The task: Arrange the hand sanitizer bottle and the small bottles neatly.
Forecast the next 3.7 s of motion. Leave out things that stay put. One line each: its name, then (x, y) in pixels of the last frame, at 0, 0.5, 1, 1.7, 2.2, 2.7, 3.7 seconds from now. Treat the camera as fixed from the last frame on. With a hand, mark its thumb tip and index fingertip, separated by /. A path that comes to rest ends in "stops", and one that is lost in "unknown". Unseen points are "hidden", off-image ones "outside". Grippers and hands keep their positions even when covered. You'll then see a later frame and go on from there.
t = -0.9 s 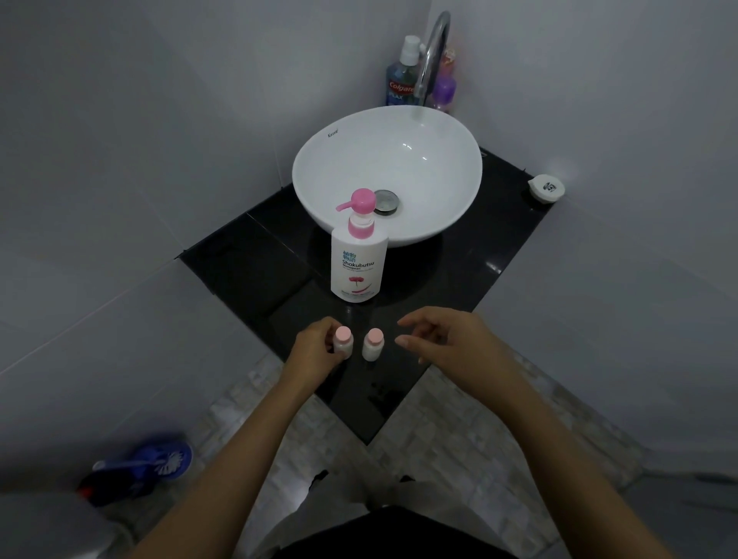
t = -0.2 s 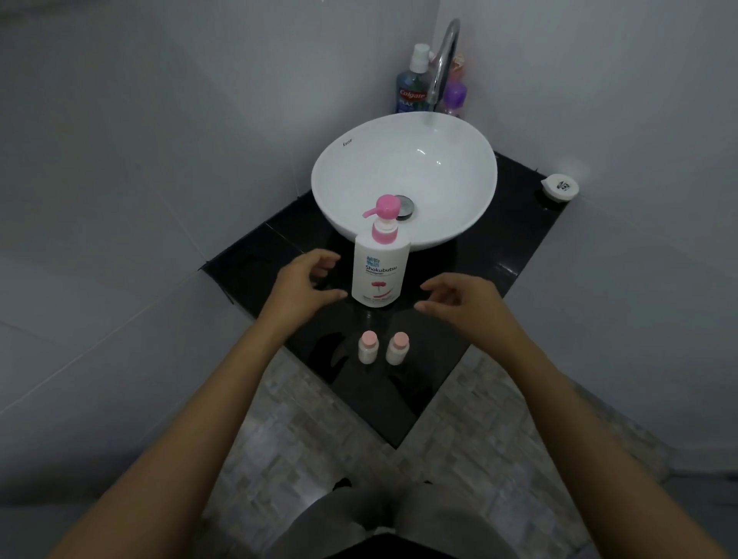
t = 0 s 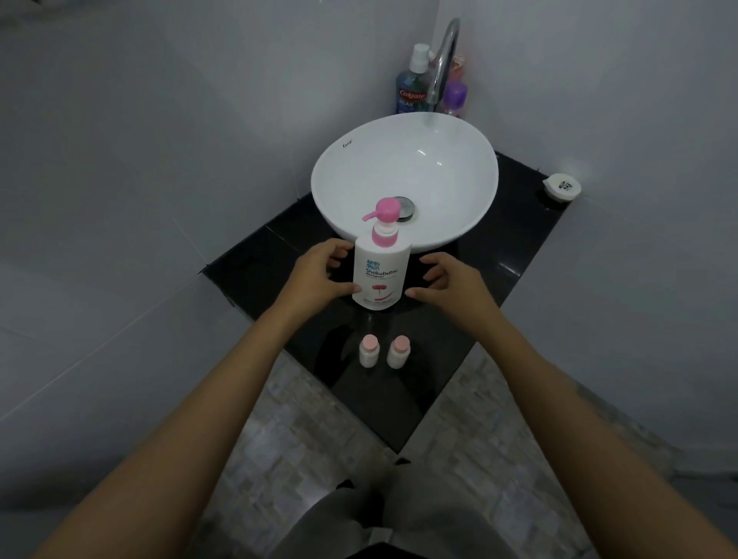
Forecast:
white pump bottle with pink top: (381, 269) (380, 269) (293, 245) (226, 225) (221, 220) stops
small white bottle with pink cap: (369, 352) (369, 352) (369, 352) (369, 352) (369, 352) (369, 352) (282, 289)
small white bottle with pink cap: (399, 352) (399, 352) (399, 352) (399, 352) (399, 352) (399, 352) (327, 290)
left hand: (360, 288)/(352, 246) (373, 275)/(369, 238) (294, 251)/(270, 230) (223, 229)/(200, 216) (220, 224)/(190, 214) (336, 304)/(326, 270) (290, 302)/(281, 284)
right hand: (407, 291)/(419, 260) (386, 276)/(387, 250) (306, 244)/(292, 222) (237, 208)/(224, 197) (228, 206)/(223, 192) (358, 246)/(341, 247) (334, 300)/(328, 285)

